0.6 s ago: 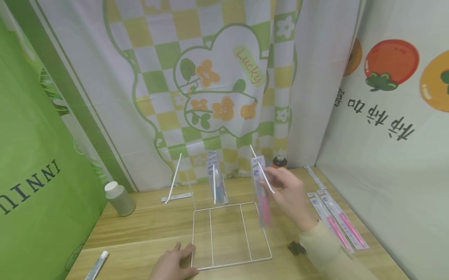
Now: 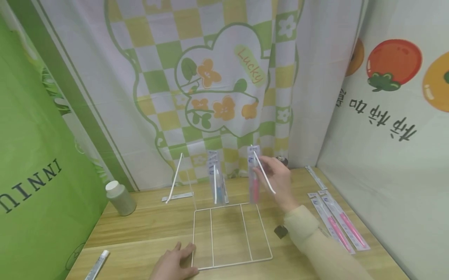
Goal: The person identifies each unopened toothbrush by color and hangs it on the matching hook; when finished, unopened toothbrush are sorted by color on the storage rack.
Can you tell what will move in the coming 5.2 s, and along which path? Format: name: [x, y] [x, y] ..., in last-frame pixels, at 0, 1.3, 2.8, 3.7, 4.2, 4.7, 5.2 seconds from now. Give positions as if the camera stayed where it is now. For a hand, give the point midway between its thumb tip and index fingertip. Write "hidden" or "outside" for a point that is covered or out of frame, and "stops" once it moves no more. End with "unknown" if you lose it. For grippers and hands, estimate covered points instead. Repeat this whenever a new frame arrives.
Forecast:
right hand: [258, 164] [258, 161] [318, 186] [319, 201] [319, 202] [319, 201] [317, 198]

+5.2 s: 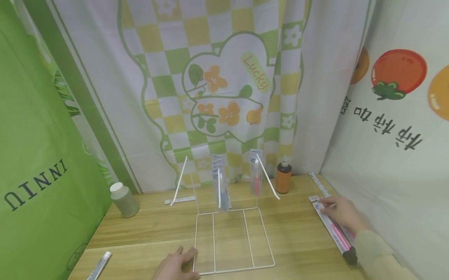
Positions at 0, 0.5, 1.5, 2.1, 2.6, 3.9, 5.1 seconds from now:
packaged pink toothbrush: [331, 227] [327, 223] [300, 223] [290, 240] [282, 233] [260, 184] [256, 179]
right hand: [321, 205] [319, 196] [300, 202] [290, 222] [284, 214] [264, 172] [266, 171]

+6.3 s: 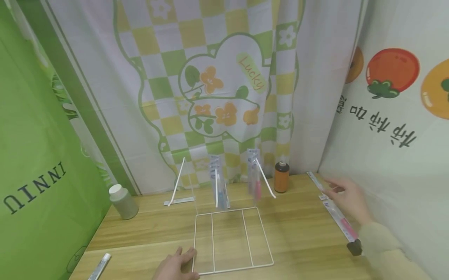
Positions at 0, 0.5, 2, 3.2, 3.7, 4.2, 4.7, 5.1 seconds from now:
packaged pink toothbrush: [343, 223] [343, 223] [342, 223] [319, 211] [304, 221] [292, 234] [282, 227] [271, 209]
right hand: [326, 184] [331, 196] [332, 202] [314, 183] [302, 198] [289, 215] [280, 207] [272, 193]

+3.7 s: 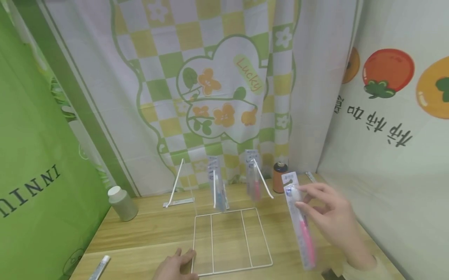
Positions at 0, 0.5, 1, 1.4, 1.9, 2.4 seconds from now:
packaged pink toothbrush: [300, 221] [286, 234] [277, 226] [267, 209] [259, 192] [256, 186]
right hand: [299, 197] [287, 215] [277, 207] [270, 193] [263, 181] [261, 175]

